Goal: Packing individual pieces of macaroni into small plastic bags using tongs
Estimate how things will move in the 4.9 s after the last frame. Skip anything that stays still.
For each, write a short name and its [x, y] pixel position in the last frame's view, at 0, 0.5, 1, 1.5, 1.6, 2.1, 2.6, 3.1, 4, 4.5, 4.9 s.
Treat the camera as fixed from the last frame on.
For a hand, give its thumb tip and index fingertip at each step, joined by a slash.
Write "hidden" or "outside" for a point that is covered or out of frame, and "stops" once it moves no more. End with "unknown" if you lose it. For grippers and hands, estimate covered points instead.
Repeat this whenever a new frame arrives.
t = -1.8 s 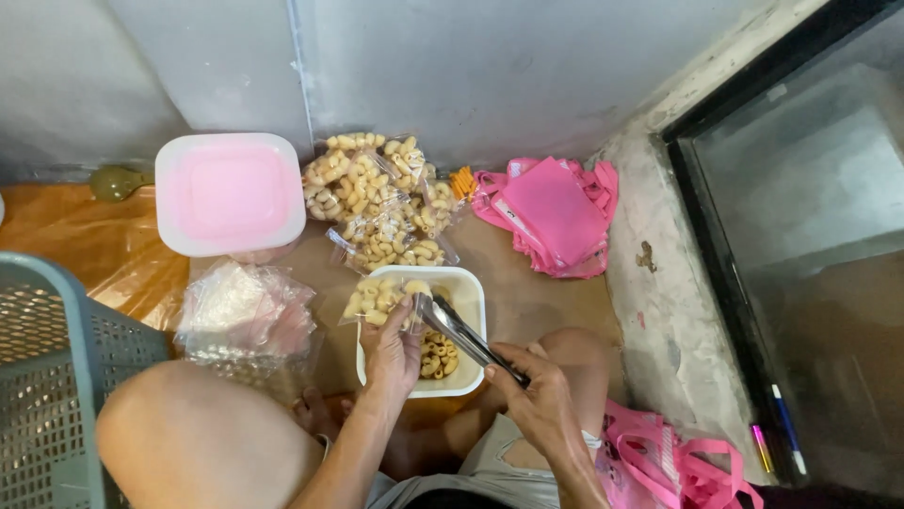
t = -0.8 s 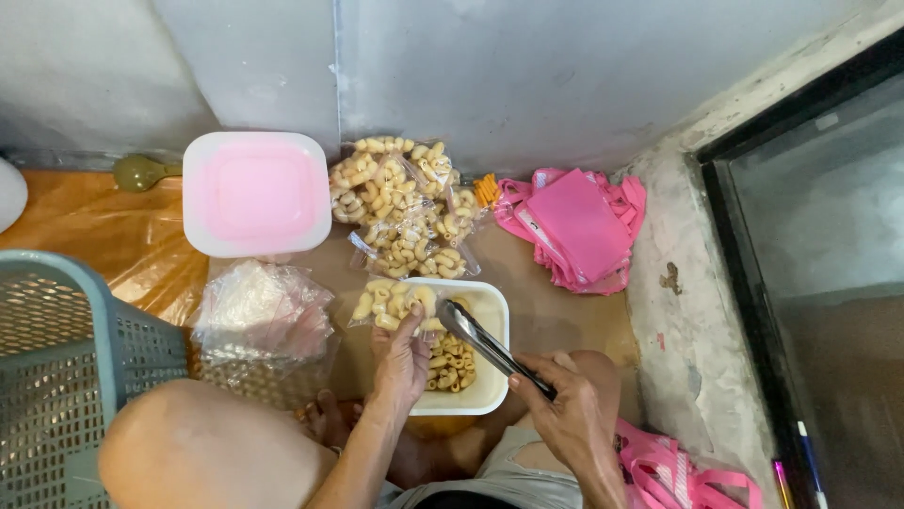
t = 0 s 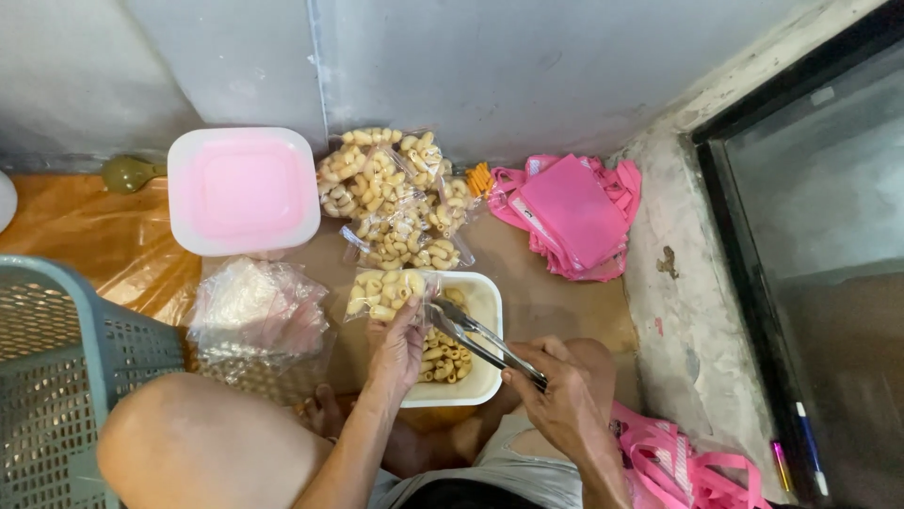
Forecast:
metal tongs: [484, 342] [480, 339] [469, 349] [463, 353] [461, 352] [485, 336] [459, 363] [450, 376] stops
small plastic bag of macaroni: [387, 296] [395, 294] [386, 293] [378, 295] [379, 294] [367, 284] [386, 288] [412, 292] [436, 306] [449, 374] [455, 361]
left hand: [414, 301]/[411, 290] [400, 298]/[404, 293] [394, 296]/[397, 295] [401, 301]/[395, 286] [403, 301]/[392, 288] [374, 292]/[388, 281] [396, 298]/[409, 291] [406, 304]/[430, 299] [394, 307]/[408, 287] [455, 341]/[456, 335] [455, 336]/[449, 316]
right hand: [509, 374]/[507, 348] [511, 374]/[503, 352] [499, 382]/[493, 360] [493, 383]/[488, 363] [491, 384]/[486, 362] [512, 378]/[512, 351] [447, 368]/[466, 329] [446, 334]/[448, 331] [474, 332]/[476, 335] [478, 347]/[484, 325] [483, 337]/[492, 323]

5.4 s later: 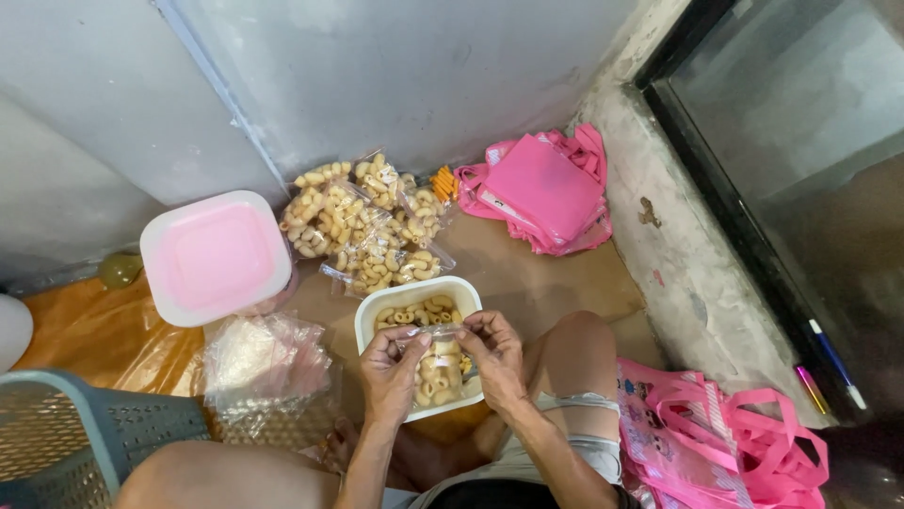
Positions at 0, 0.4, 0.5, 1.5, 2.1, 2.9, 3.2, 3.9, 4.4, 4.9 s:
small plastic bag of macaroni: [436, 368] [441, 366] [441, 366] [446, 369] [448, 374] [450, 383] [449, 383] [444, 388] stops
left hand: [425, 341]/[417, 331] [426, 340]/[418, 328] [429, 340]/[419, 330] [427, 334]/[418, 321] [432, 338]/[424, 322] [439, 347]/[425, 324] [438, 346]/[424, 323] [439, 345]/[421, 319] [432, 345]/[418, 341] [427, 340]/[412, 348]
right hand: [461, 336]/[464, 325] [459, 332]/[464, 320] [453, 337]/[462, 318] [458, 334]/[468, 321] [453, 345]/[460, 329] [452, 349]/[455, 333] [449, 348]/[454, 332] [449, 349]/[454, 336] [447, 354]/[449, 342] [468, 357]/[470, 347]

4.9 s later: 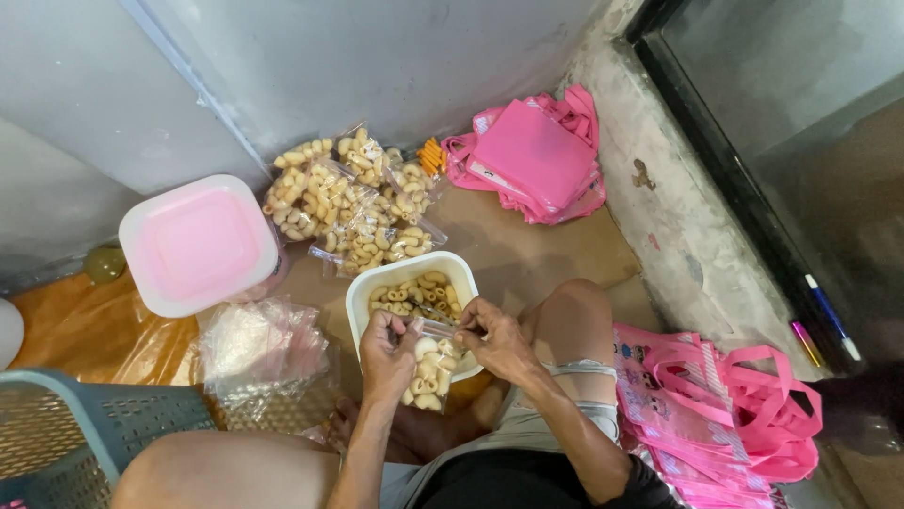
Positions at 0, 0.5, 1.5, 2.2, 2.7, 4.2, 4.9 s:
small plastic bag of macaroni: [431, 368] [456, 357] [464, 355] [455, 357] [458, 347] [446, 361] [447, 358]
left hand: [418, 322]/[403, 332] [446, 334]/[426, 315] [446, 330]/[426, 313] [443, 333]/[427, 318] [432, 342]/[421, 327] [421, 333]/[423, 334] [433, 332]/[416, 321]
right hand: [462, 338]/[463, 328] [456, 331]/[464, 298] [465, 315]/[473, 302] [451, 322]/[458, 315] [471, 312]/[475, 306] [473, 321]/[479, 309] [454, 332]/[455, 317]

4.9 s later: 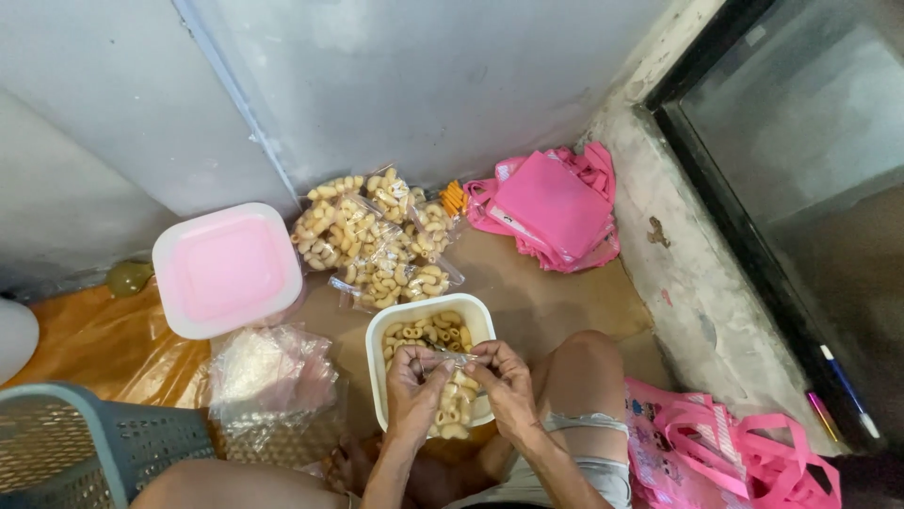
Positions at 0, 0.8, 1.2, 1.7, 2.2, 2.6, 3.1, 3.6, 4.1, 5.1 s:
metal tongs: [441, 402] [441, 402] [441, 402] [441, 402] [447, 392] [434, 385] hidden hidden hidden [430, 355]
small plastic bag of macaroni: [455, 394] [468, 393] [455, 384] [413, 228] stops
left hand: [449, 369]/[434, 356] [444, 355]/[442, 347] [397, 348]/[403, 328] [351, 360]/[358, 344] [308, 402]/[307, 364] outside/[153, 498] [280, 489]/[269, 493] [295, 482]/[274, 492] [311, 472]/[288, 476] [318, 463]/[296, 476]
right hand: [470, 369]/[471, 355] [487, 354]/[482, 352] [459, 401]/[463, 364] [439, 360]/[449, 324] [463, 404]/[463, 369] [454, 403]/[452, 372] [482, 386]/[484, 375] [480, 383]/[485, 371] [474, 390]/[478, 377] [443, 395]/[449, 375]

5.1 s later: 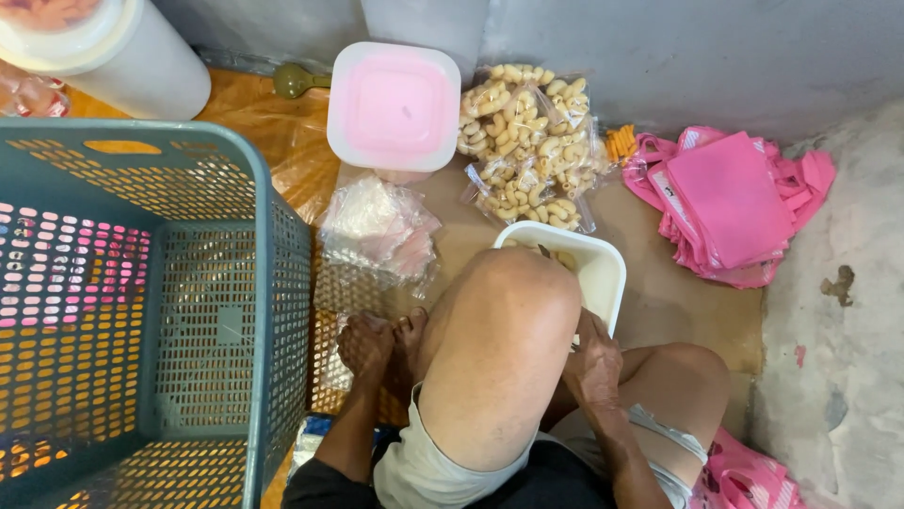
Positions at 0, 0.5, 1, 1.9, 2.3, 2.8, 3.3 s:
metal tongs: [562, 290] hidden hidden [583, 312] [629, 351] [604, 356] [661, 347]
empty small clear plastic bag: [343, 356] [352, 343] [358, 346] [386, 368] hidden hidden hidden
left hand: [384, 325]/[361, 325] [367, 331]/[350, 331] [362, 312]/[348, 329] [354, 315]/[352, 334] [446, 244]/[429, 272] [565, 215]/[532, 256] [612, 251]/[571, 278]
right hand: [553, 333]/[567, 318] [554, 333]/[567, 316] [554, 334]/[571, 313] [569, 349]/[597, 312] [643, 383]/[657, 350] [615, 401]/[606, 367] [646, 407]/[669, 350]

